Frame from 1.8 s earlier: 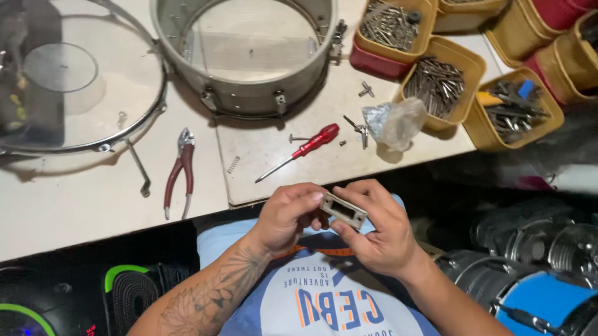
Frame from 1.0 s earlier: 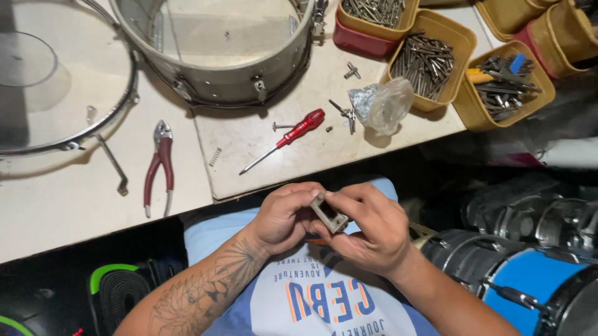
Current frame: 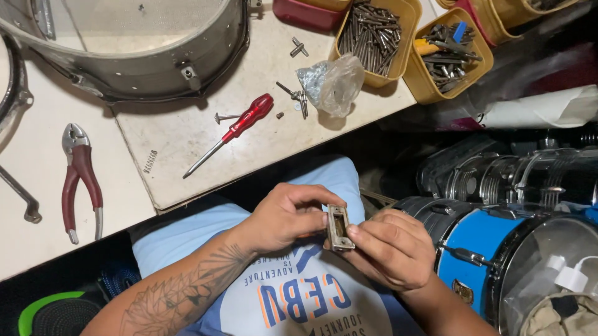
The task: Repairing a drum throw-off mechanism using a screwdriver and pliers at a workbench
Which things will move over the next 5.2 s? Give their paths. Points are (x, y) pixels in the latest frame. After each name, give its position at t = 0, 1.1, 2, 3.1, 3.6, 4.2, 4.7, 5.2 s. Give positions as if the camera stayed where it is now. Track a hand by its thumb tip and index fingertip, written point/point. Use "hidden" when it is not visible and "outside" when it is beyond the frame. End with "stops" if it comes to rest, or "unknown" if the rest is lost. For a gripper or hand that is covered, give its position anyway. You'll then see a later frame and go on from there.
rectangular metal throw-off housing: (339, 228) (351, 231) (349, 233) (356, 231) (350, 232) (352, 233) stops
left hand: (332, 218)/(342, 208) (343, 218)/(349, 213) (346, 223)/(338, 217) (349, 215)/(344, 213) (345, 211)/(339, 213) (342, 214)/(345, 210) (342, 218)/(351, 210) (341, 219)/(341, 212)
right hand: (335, 241)/(350, 228) (350, 246)/(362, 231) (341, 251)/(361, 233) (339, 253)/(375, 238) (336, 258)/(376, 238) (346, 254)/(379, 233) (347, 253)/(379, 231) (352, 251)/(382, 234)

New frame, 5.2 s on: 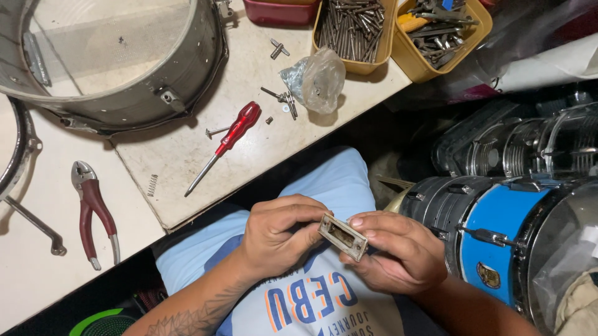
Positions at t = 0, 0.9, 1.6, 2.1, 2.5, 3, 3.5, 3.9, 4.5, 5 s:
rectangular metal throw-off housing: (343, 237) (341, 243) (334, 245) (335, 245) (336, 245) (334, 250) (335, 236) (334, 238) (337, 236) (337, 241)
left hand: (328, 225)/(328, 217) (325, 229)/(326, 222) (314, 230)/(325, 227) (311, 233)/(320, 232) (310, 235)/(316, 232) (312, 234)/(319, 231) (318, 224)/(327, 219) (319, 220)/(324, 222) (318, 219)/(324, 224) (314, 216)/(327, 226)
right hand: (342, 256)/(368, 236) (341, 263)/(363, 235) (338, 262)/(357, 237) (339, 261)/(358, 234) (341, 261)/(360, 235) (328, 272)/(352, 250) (324, 256)/(352, 243) (323, 257)/(353, 246) (325, 258)/(354, 244) (326, 266)/(353, 248)

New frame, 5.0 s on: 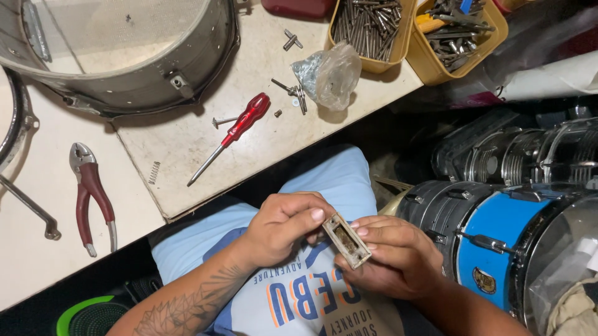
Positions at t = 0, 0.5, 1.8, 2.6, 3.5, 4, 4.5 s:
rectangular metal throw-off housing: (346, 240) (348, 237) (348, 236) (346, 233) (344, 221) (350, 201) (442, 184)
left hand: (324, 213)/(335, 224) (328, 218)/(340, 218) (327, 217)/(334, 227) (320, 203)/(336, 202) (308, 199)/(315, 190) (285, 188)/(288, 178) (367, 160)/(369, 154)
right hand: (334, 264)/(364, 248) (338, 263)/(370, 244) (342, 255)/(374, 242) (337, 254)/(372, 244) (339, 241)/(371, 232) (347, 220)/(370, 196) (435, 196)/(461, 182)

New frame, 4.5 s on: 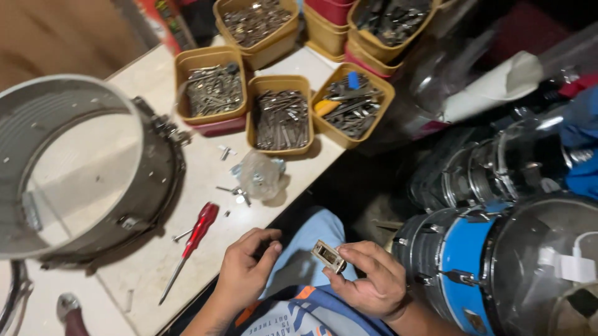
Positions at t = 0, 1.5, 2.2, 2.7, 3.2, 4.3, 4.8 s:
rectangular metal throw-off housing: (328, 256) (399, 256) (411, 244) (400, 221) (367, 249) (330, 281) (326, 288)
thin metal drill bit: hidden hidden hidden (369, 157) (307, 269) (260, 304) (259, 316)
left hand: (278, 244)/(283, 237) (355, 118)/(354, 118) (364, 118)/(357, 118) (362, 168)/(363, 170) (294, 273)/(296, 262) (244, 332)/(268, 312) (247, 335)/(260, 317)
right hand: (327, 268)/(341, 250) (394, 264)/(419, 253) (405, 251)/(431, 240) (397, 237)/(420, 227) (360, 268)/(384, 265) (337, 301)/(369, 285) (336, 308)/(364, 279)

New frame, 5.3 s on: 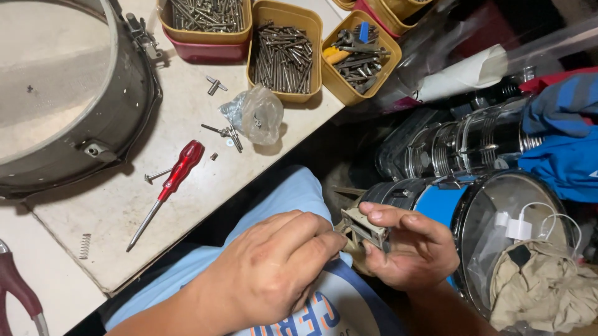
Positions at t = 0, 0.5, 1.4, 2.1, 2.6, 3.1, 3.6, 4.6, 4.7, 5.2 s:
rectangular metal throw-off housing: (364, 229) (326, 212) (228, 237) (220, 243) (223, 241) (221, 241) (225, 226) (216, 237) (216, 236) (234, 200)
thin metal drill bit: (314, 235) (275, 224) (168, 272) hidden hidden hidden (172, 248) hidden hidden (181, 226)
left hand: (320, 254)/(343, 241) (263, 271)/(270, 237) (158, 303)/(172, 282) (183, 287)/(185, 267) (187, 273)/(190, 256) (203, 263)/(190, 267) (171, 272)/(165, 254) (208, 264)/(198, 274) (213, 259)/(203, 260) (156, 242)/(173, 225)
right hand: (366, 246)/(410, 219) (321, 234)/(368, 223) (235, 261)/(264, 244) (236, 268)/(252, 252) (245, 264)/(257, 252) (242, 263)/(259, 252) (241, 243)/(265, 226) (230, 256)/(251, 244) (230, 254)/(249, 243) (248, 198)/(253, 169)

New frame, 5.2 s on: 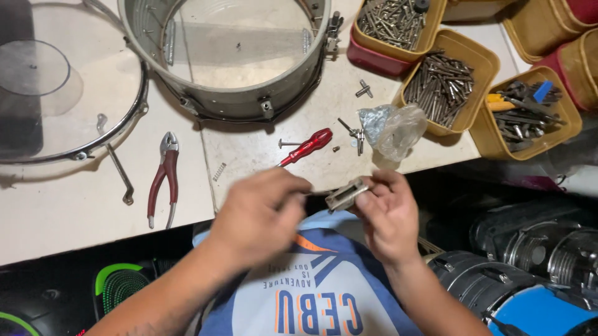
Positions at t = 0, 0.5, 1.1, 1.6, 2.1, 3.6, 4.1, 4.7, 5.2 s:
rectangular metal throw-off housing: (348, 194) (349, 189) (347, 195) (350, 207) (367, 228) (363, 229) (317, 217) (314, 221) (302, 204)
thin metal drill bit: (317, 193) (305, 185) (308, 182) hidden hidden (341, 222) (296, 218) hidden hidden
left hand: (295, 196)/(310, 190) (289, 191)/(297, 186) (332, 214)/(322, 196) (325, 214)/(334, 206) (334, 224)/(345, 222) (332, 224)/(319, 237) (288, 228)/(277, 236) (296, 231)/(292, 231) (300, 227)/(301, 222)
right hand: (362, 198)/(375, 176) (367, 184)/(360, 170) (348, 209)/(361, 182) (346, 223)/(352, 191) (358, 244)/(357, 214) (350, 236)/(365, 209) (307, 223)/(320, 200) (311, 226)/(315, 204) (306, 234)/(309, 199)

